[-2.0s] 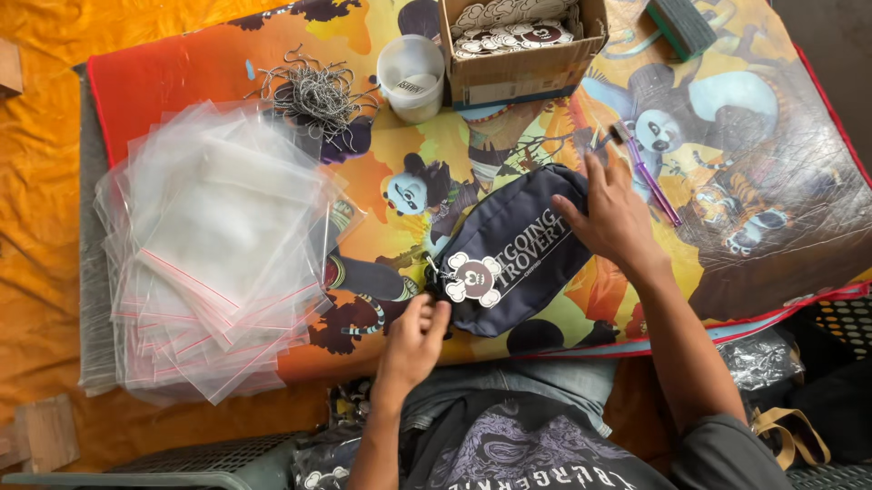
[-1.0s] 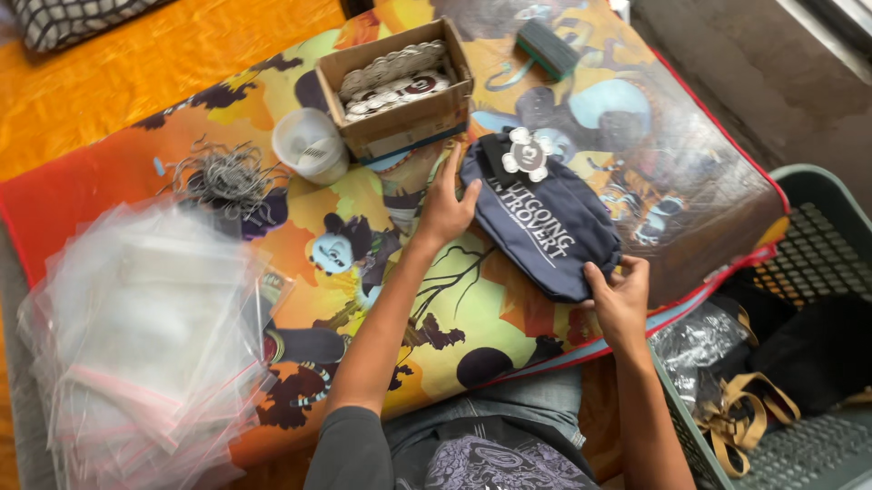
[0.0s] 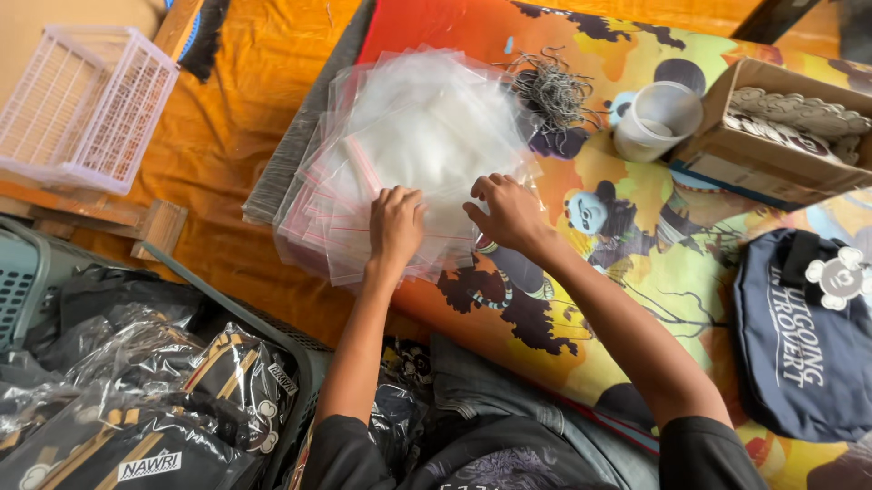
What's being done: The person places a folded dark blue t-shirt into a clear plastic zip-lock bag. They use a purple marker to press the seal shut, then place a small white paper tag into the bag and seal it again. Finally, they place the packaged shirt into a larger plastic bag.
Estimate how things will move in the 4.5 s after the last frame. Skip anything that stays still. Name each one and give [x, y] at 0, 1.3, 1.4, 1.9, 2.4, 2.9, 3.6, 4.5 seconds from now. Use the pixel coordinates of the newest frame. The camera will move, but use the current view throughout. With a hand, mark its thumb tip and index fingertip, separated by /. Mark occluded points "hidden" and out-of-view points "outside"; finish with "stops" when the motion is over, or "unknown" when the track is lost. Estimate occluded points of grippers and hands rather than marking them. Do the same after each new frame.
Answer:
clear zip-lock bag: [443, 197] [664, 302] [667, 302] [675, 312] [674, 316] [675, 306] [667, 295] [667, 290]
purple toothbrush-like tool: hidden hidden hidden [867, 328] [851, 301] [722, 295] [638, 291] [650, 317]
left hand: [423, 208]/[421, 196] [675, 278]/[662, 243] [638, 275]/[659, 240] [652, 274]/[662, 240] [651, 275]/[663, 240] [636, 267]/[652, 233] [608, 254]/[630, 232] [609, 251]/[632, 225]
right hand: [468, 208]/[476, 197] [652, 332]/[682, 293] [672, 336]/[691, 310] [871, 339]/outside [858, 313]/outside [741, 315]/[743, 305] [660, 315]/[658, 306] [663, 343]/[653, 336]

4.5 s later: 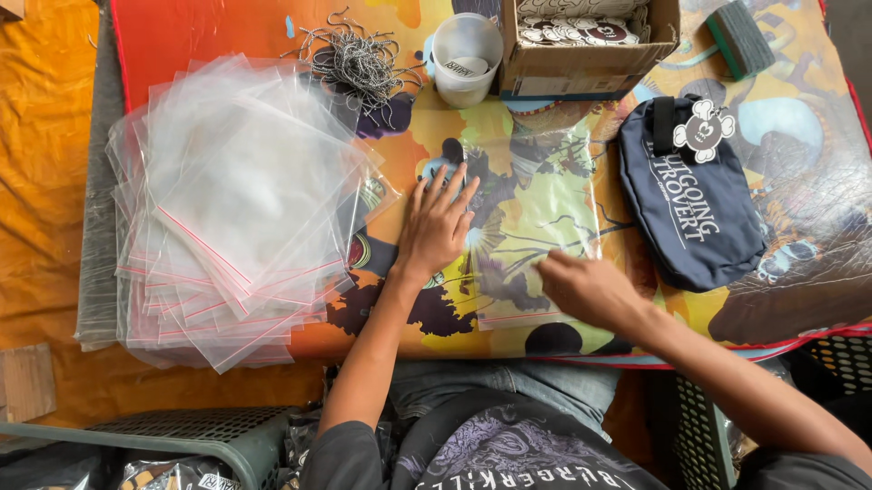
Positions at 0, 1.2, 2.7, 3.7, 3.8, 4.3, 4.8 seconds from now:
purple toothbrush-like tool: [531, 259] [517, 199] [586, 180] [560, 256] [605, 233] [593, 274] [601, 306]
left hand: [470, 213]/[479, 179] [491, 254]/[479, 189] [493, 252]/[481, 190] stops
right hand: [549, 281]/[539, 277] [536, 219]/[530, 209] [591, 208]/[591, 187] [565, 286]/[561, 266] [609, 263]/[612, 248] [598, 305]/[597, 289] [611, 337]/[608, 321]

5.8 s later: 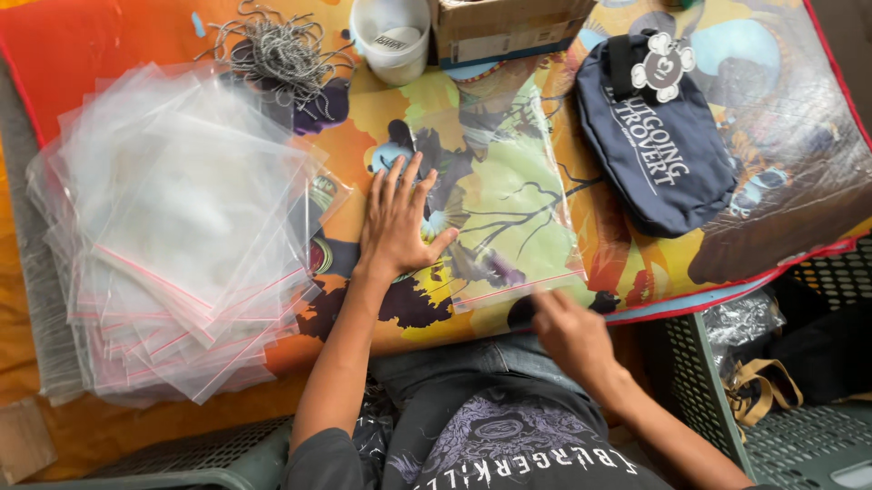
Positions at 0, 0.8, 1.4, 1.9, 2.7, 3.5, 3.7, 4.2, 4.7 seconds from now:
clear zip-lock bag: [499, 204] [493, 204] [494, 204] [498, 210] [508, 237] [505, 231] [501, 218] [496, 208] [493, 205]
purple toothbrush-like tool: [520, 286] [471, 303] [461, 197] [471, 155] [610, 211] [540, 93] [525, 86] [485, 199] [493, 250]
left hand: [457, 235]/[434, 173] [443, 211]/[433, 176] [464, 249]/[430, 168] [466, 253]/[428, 175] [465, 221]/[462, 242] [429, 207]/[390, 173] [453, 224]/[455, 193] [420, 199]/[426, 167] [427, 202]/[430, 160]
right hand: [543, 310]/[534, 301] [502, 317]/[483, 305] [487, 210]/[469, 197] [489, 170]/[484, 161] [570, 268]/[601, 242] [513, 138]/[536, 127] [504, 133]/[529, 122] [512, 206]/[508, 195] [521, 255]/[511, 255]

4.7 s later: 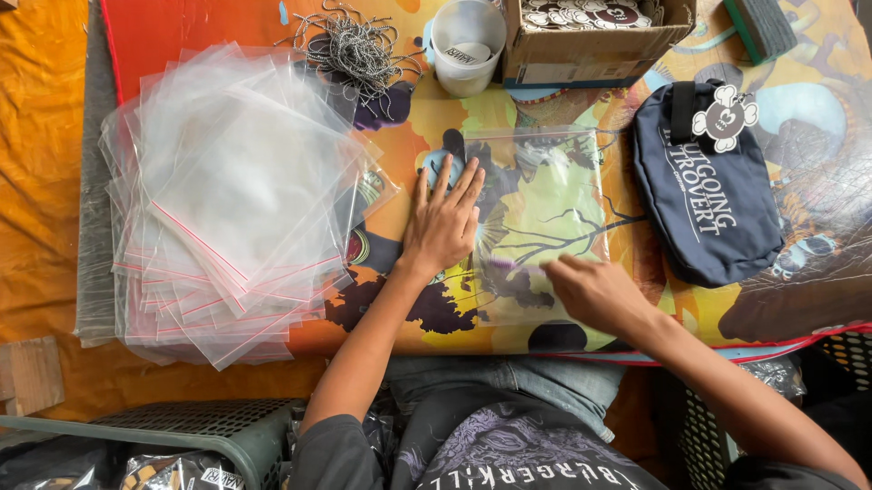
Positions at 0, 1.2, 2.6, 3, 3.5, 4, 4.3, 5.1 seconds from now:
purple toothbrush-like tool: [531, 268] [501, 202] [529, 222] [520, 247] [562, 263] [616, 261] [604, 298] [619, 331]
left hand: [474, 211]/[483, 171] [486, 248]/[478, 163] [483, 238]/[483, 187] [482, 239]/[483, 188] [483, 239]/[484, 189] stops
right hand: [559, 278]/[548, 276] [524, 209]/[514, 212] [549, 246]/[534, 221] [542, 275]/[527, 254] [573, 294]/[568, 273] [621, 292]/[625, 277] [617, 328]/[614, 315] [624, 354]/[620, 350]

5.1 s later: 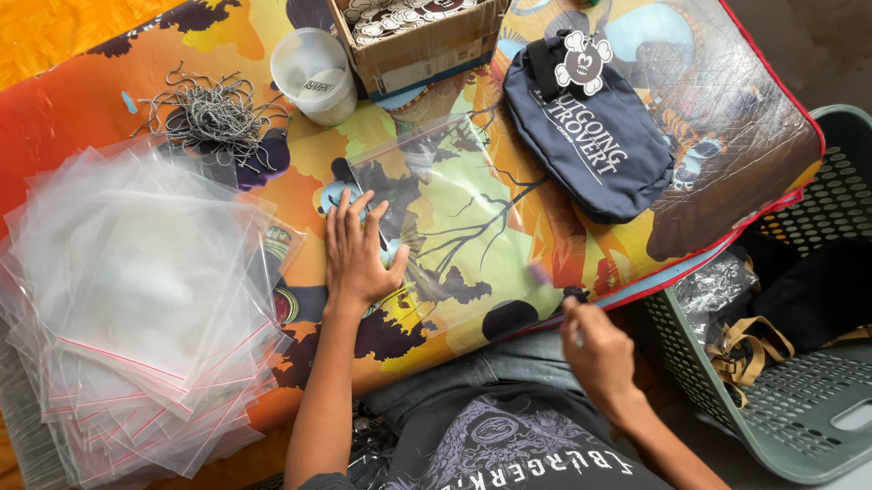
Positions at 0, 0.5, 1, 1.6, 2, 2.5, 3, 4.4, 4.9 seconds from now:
clear zip-lock bag: [447, 220] [446, 222] [441, 231] [431, 231] [428, 210] [437, 219] [441, 215] [438, 230] [432, 235]
purple toothbrush-like tool: [559, 295] [525, 314] [475, 307] [445, 265] [405, 205] [410, 190] [440, 86] [477, 110] [477, 110]
left hand: [402, 252]/[384, 205] [402, 250]/[385, 206] [402, 253]/[383, 208] [396, 253]/[382, 208] [401, 271]/[372, 202] [407, 260]/[371, 200] [404, 256]/[429, 233] [468, 315]/[458, 284] [462, 298]/[452, 302]
right hand: [570, 315]/[565, 313] [545, 333]/[538, 323] [499, 325]/[491, 325] [484, 277]/[470, 273] [429, 214]/[419, 204] [432, 186]/[424, 187] [476, 101]/[455, 88] [490, 203]/[502, 183] [487, 295]/[485, 272]

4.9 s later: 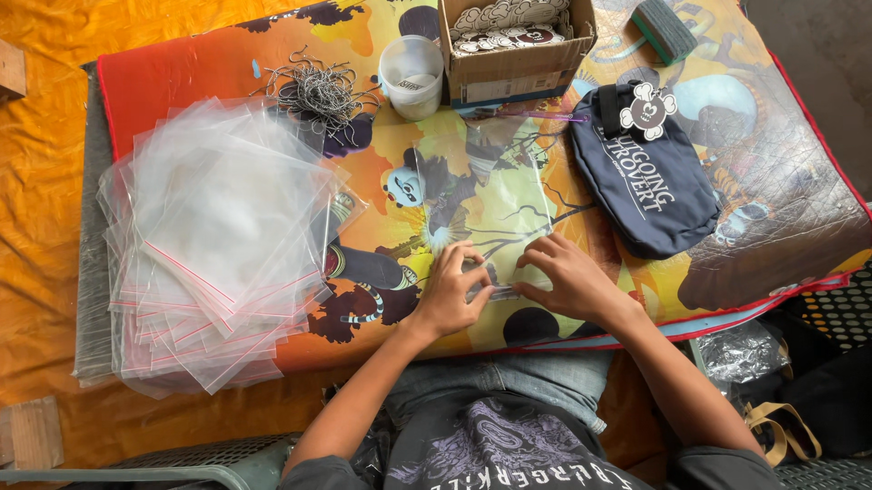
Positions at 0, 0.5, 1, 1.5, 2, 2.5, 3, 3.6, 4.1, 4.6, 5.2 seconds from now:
navy printed pouch with skull tag: [643, 169] [643, 169] [643, 169] [643, 182] [637, 222] [542, 242] [504, 255] [504, 260] [495, 253] [535, 240] [568, 312]
clear zip-lock bag: [486, 211] [495, 205] [517, 197] [479, 153] [479, 153] [479, 153] [479, 153] [479, 153] [479, 153] [479, 153] [489, 200]
left hand: [493, 287]/[483, 290] [462, 276]/[468, 258] [497, 302]/[484, 265] [575, 238]/[576, 224] [575, 227]/[555, 196] [497, 200]/[490, 196] [486, 210]/[452, 199] [491, 221]/[447, 220] [484, 219]/[455, 215] [483, 221]/[490, 220] [493, 288]/[490, 281]
right hand: [517, 288]/[520, 267] [534, 257]/[524, 255] [557, 263]/[561, 238] [654, 198]/[699, 186] [682, 231]/[707, 205] [571, 260]/[589, 196] [539, 280]/[545, 202] [533, 256]/[530, 207] [490, 277]/[516, 217] [539, 272]/[564, 210] [600, 343]/[588, 290]

